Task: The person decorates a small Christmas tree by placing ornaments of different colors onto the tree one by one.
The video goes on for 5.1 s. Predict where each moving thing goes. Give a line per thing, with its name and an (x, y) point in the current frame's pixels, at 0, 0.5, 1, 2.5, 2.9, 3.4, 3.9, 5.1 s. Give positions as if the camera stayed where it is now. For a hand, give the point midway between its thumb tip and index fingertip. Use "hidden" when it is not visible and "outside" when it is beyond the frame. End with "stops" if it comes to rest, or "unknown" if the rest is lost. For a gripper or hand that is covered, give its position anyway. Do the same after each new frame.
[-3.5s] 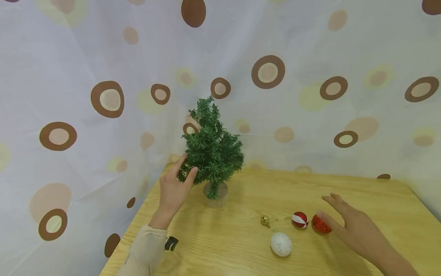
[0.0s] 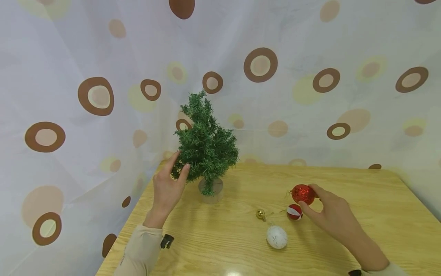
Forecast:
shiny red ball ornament: (302, 195) (287, 187) (277, 182) (260, 178) (258, 177) (257, 178) (259, 180) (262, 182)
left hand: (192, 157) (192, 158) (192, 158) (204, 162) (243, 184) (248, 177) stops
right hand: (305, 193) (290, 185) (281, 181) (264, 177) (263, 176) (262, 177) (264, 179) (267, 182)

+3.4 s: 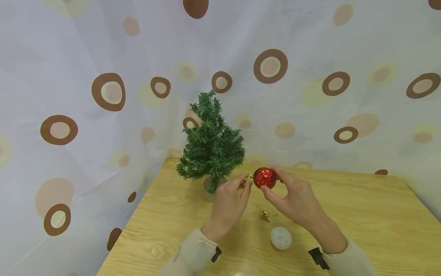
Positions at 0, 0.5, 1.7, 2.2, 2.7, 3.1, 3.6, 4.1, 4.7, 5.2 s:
shiny red ball ornament: (265, 178) (266, 180) (270, 182) (264, 187) (256, 200) (253, 196) (246, 193) (238, 184) (235, 180) (235, 186)
left hand: (255, 177) (256, 177) (254, 175) (257, 173) (260, 178) (259, 178) (248, 176) (236, 170) (232, 165) (234, 169)
right hand: (269, 177) (271, 180) (273, 182) (271, 189) (261, 184) (257, 182) (252, 178) (243, 169) (239, 166) (236, 170)

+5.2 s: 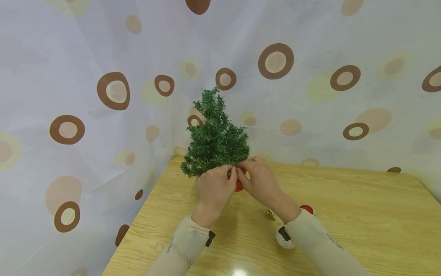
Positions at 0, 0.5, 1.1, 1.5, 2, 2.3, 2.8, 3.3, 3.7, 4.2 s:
left hand: (238, 167) (233, 163) (220, 154) (223, 156) (222, 157) (222, 157) (223, 157) stops
right hand: (241, 169) (241, 169) (242, 169) (244, 169) (265, 169) (280, 175) (297, 187) (303, 199) (302, 204) (302, 206)

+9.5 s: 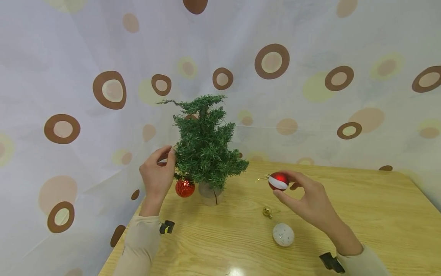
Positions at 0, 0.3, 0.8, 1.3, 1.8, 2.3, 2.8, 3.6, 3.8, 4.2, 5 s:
red and white striped ball ornament: (278, 182) (275, 178) (267, 178) (263, 179) (263, 181) (262, 186) (253, 189) (249, 193) (245, 194) (235, 188) (228, 182)
left hand: (180, 148) (189, 147) (232, 162) (251, 174) (253, 177) (252, 172) (258, 176) (253, 179) (247, 180) (235, 176) (223, 162)
right hand: (278, 180) (276, 178) (267, 179) (265, 179) (264, 182) (263, 186) (259, 184) (253, 179) (249, 178) (241, 176) (231, 166)

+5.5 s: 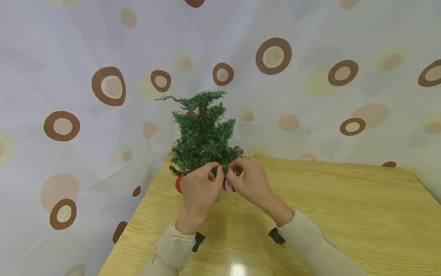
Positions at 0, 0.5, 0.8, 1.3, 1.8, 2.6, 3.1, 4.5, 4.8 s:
left hand: (226, 165) (224, 163) (214, 155) (217, 148) stops
right hand: (233, 170) (233, 172) (232, 173) (233, 172) (243, 173) (268, 185) (274, 196) (269, 205) (270, 204)

